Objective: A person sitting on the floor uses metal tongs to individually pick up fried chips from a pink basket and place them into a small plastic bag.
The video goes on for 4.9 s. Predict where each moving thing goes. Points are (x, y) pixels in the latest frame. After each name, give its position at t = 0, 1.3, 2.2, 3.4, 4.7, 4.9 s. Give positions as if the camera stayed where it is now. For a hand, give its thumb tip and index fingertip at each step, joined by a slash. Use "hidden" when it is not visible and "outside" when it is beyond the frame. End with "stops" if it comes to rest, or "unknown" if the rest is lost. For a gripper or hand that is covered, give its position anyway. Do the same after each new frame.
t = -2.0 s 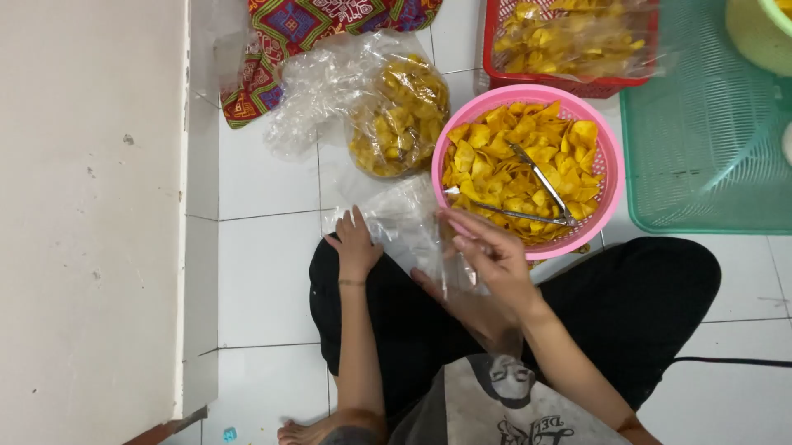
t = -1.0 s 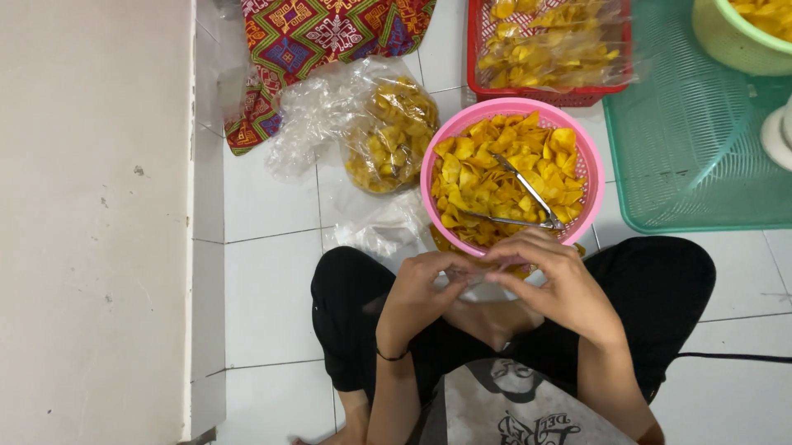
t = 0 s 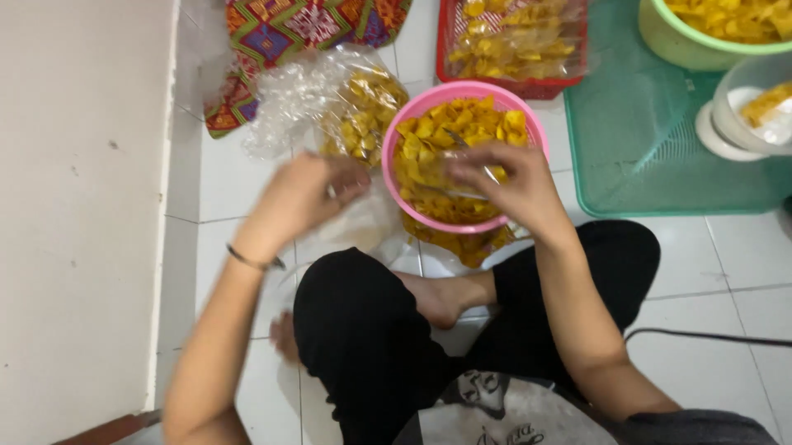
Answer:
small clear plastic bag: (443, 176) (459, 83) (480, 149) (470, 149) (446, 184) (430, 180)
pack of plastic bags: (359, 229) (331, 168) (353, 214) (344, 205) (324, 214) (324, 214)
left hand: (360, 193)/(361, 186) (272, 150)/(275, 156) (366, 231)/(351, 210) (328, 200)/(327, 195) (389, 154)/(398, 129) (385, 156)/(391, 130)
right hand: (451, 179)/(454, 165) (519, 74)/(526, 58) (537, 160)/(535, 140) (547, 161)/(540, 149) (469, 225)/(453, 205) (463, 229)/(447, 214)

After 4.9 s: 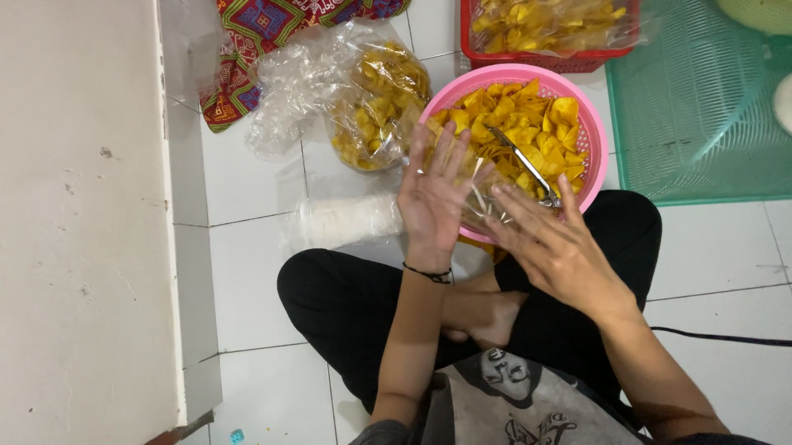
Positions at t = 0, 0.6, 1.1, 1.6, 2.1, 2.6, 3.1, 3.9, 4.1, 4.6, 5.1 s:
metal tongs: (525, 172) (525, 172) (525, 172) (525, 172) (525, 172) (525, 172) (515, 172) (520, 206) (514, 203) (530, 199) (579, 223)
small clear plastic bag: (464, 183) (480, 202) (472, 194) (460, 198) (471, 215) (464, 210) (426, 202) (400, 207) (398, 206) (402, 205) (411, 200)
narrow yellow chip: hidden hidden hidden hidden hidden hidden hidden hidden hidden (474, 187) (492, 205)
left hand: (412, 154)/(419, 123) (446, 175)/(434, 122) (431, 176)/(449, 139) (409, 171)/(412, 148) (426, 174)/(423, 140) (419, 176)/(411, 150) (369, 188)/(359, 166) (346, 201)/(338, 181) (348, 201)/(340, 180) (350, 200)/(344, 181) (360, 200)/(354, 179)
right hand: (503, 241)/(486, 224) (501, 250)/(482, 223) (493, 259)/(472, 227) (494, 260)/(478, 234) (490, 267)/(475, 234) (491, 263)/(486, 233) (514, 214)/(534, 158) (541, 224)/(536, 200) (531, 221)/(529, 197) (549, 216)/(551, 198) (603, 244)/(622, 215)

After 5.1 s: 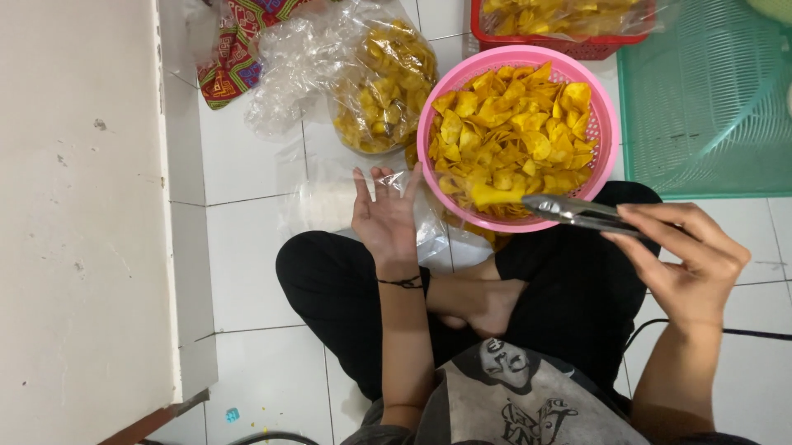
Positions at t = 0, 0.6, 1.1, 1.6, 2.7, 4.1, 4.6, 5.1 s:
metal tongs: (587, 215) (511, 214) (488, 208) (550, 187) (520, 200) (556, 214) (554, 214) (515, 215)
small clear plastic bag: (415, 189) (442, 195) (451, 196) (410, 190) (409, 192) (413, 191) (410, 191) (440, 194)
narrow yellow chip: (497, 195) (435, 197) (411, 182) (366, 195) (362, 196) (369, 195) (364, 196) (387, 187)
yellow chip: hidden hidden hidden hidden hidden (475, 197) (471, 199) (440, 196)
left hand: (363, 187)/(357, 166) (400, 174)/(386, 146) (434, 170)/(436, 149) (364, 180)/(360, 163) (359, 182)/(354, 164) (360, 182)/(361, 164) (357, 184)/(356, 168) (394, 174)/(386, 148)
right hand: (608, 237)/(628, 208) (540, 232)/(542, 208) (508, 216)/(511, 210) (567, 210)/(578, 185) (535, 217)/(531, 196) (586, 221)/(591, 213) (585, 225)/(588, 210) (542, 223)/(542, 208)

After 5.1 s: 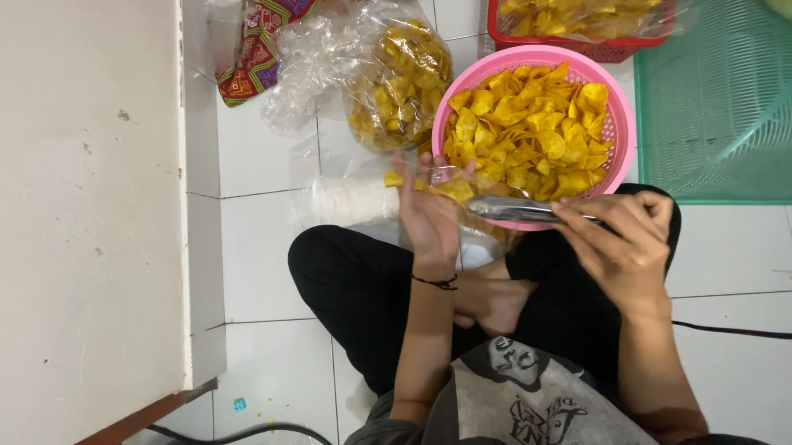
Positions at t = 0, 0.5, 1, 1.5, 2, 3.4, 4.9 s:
metal tongs: (527, 211) (512, 202) (518, 206) (518, 195) (517, 209) (523, 203) (574, 184)
small clear plastic bag: (452, 189) (456, 184) (458, 185) (456, 176) (448, 192) (444, 194) (428, 188)
narrow yellow chip: (398, 180) (399, 157) (401, 157) (396, 152) (388, 173) (382, 189) (364, 192)
yellow chip: (452, 190) (442, 182) (446, 178) (441, 170) (443, 191) (434, 190) (410, 186)
left hand: (407, 167)/(399, 142) (442, 167)/(430, 138) (449, 168)/(426, 138) (460, 172)/(453, 132) (420, 174)/(423, 151) (391, 174)/(396, 158) (372, 178)/(370, 167)
right hand: (554, 221)/(555, 205) (542, 216)/(540, 197) (551, 217)/(543, 203) (543, 214)/(545, 195) (543, 226)/(543, 204) (548, 230)/(553, 198) (582, 205)/(596, 179)

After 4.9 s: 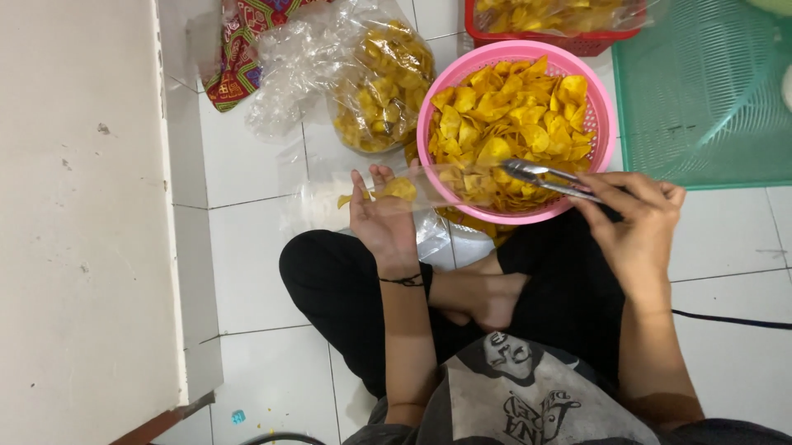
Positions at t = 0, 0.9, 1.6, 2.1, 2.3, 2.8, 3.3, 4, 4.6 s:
metal tongs: (557, 180) (559, 206) (529, 208) (524, 199) (514, 199) (499, 196) (494, 194) (497, 199) (505, 195)
small clear plastic bag: (415, 192) (422, 189) (428, 194) (432, 188) (435, 188) (429, 185) (434, 182) (439, 187) (442, 181)
narrow yellow chip: (350, 199) (355, 185) (361, 185) (364, 186) (368, 182) (361, 178) (367, 172) (373, 165) (372, 172)
yellow chip: (396, 190) (414, 186) (415, 186) (418, 183) (414, 181) (402, 178) (404, 174) (407, 171) (410, 170)
round yellow chip: (495, 155) (481, 189) (449, 197) (447, 189) (434, 187) (425, 181) (424, 176) (428, 181) (435, 167)
left hand: (357, 184)/(355, 173) (369, 179)/(366, 152) (379, 181)/(371, 150) (380, 178)/(374, 152) (390, 174)/(380, 143) (405, 171)/(386, 141) (419, 170)/(397, 137) (389, 173)/(371, 147) (385, 173)/(375, 145)
right hand: (566, 201)/(578, 176) (581, 235)/(592, 196) (553, 230)/(556, 200) (541, 224)/(556, 195) (533, 220)/(541, 195) (517, 215)/(523, 191) (519, 215)/(523, 194) (522, 218)/(527, 200) (520, 217)/(530, 198)

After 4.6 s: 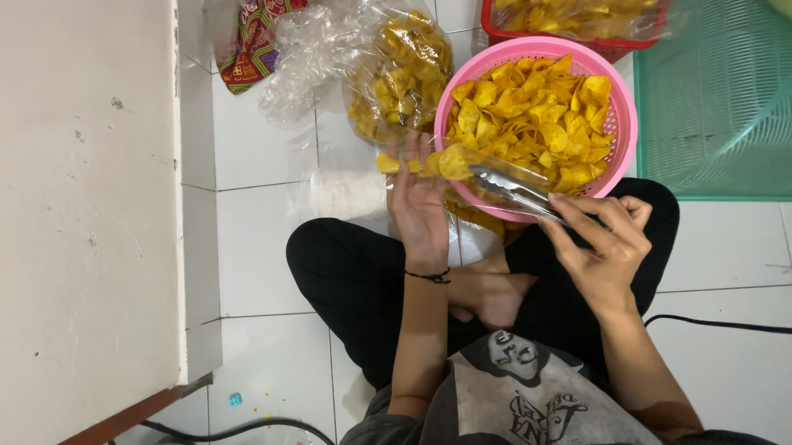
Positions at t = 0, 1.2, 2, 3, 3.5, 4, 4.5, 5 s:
metal tongs: (525, 194) (516, 196) (522, 200) (529, 193) (519, 193) (516, 193) (517, 192) (604, 164)
small clear plastic bag: (460, 177) (467, 182) (463, 184) (469, 183) (479, 184) (478, 184) (485, 183) (432, 169)
narrow yellow chip: (390, 163) (395, 184) (391, 182) (400, 179) (413, 175) (411, 175) (417, 172) (364, 190)
yellow chip: (428, 163) (430, 177) (425, 178) (432, 177) (440, 174) (438, 174) (444, 170) (389, 173)
round yellow chip: (455, 162) (446, 168) (444, 172) (443, 170) (450, 165) (448, 165) (450, 162) (408, 173)
left hand: (404, 165)/(394, 136) (412, 160)/(412, 132) (417, 165)/(408, 134) (431, 166)/(422, 132) (452, 166)/(438, 132) (452, 168)/(435, 133) (453, 165)/(451, 132) (377, 169)/(374, 149)
right hand: (539, 217)/(551, 198) (533, 219)/(542, 197) (545, 222)/(551, 200) (546, 219)/(560, 196) (542, 219)/(550, 202) (540, 217)/(548, 200) (540, 216)/(551, 197) (609, 187)/(638, 161)

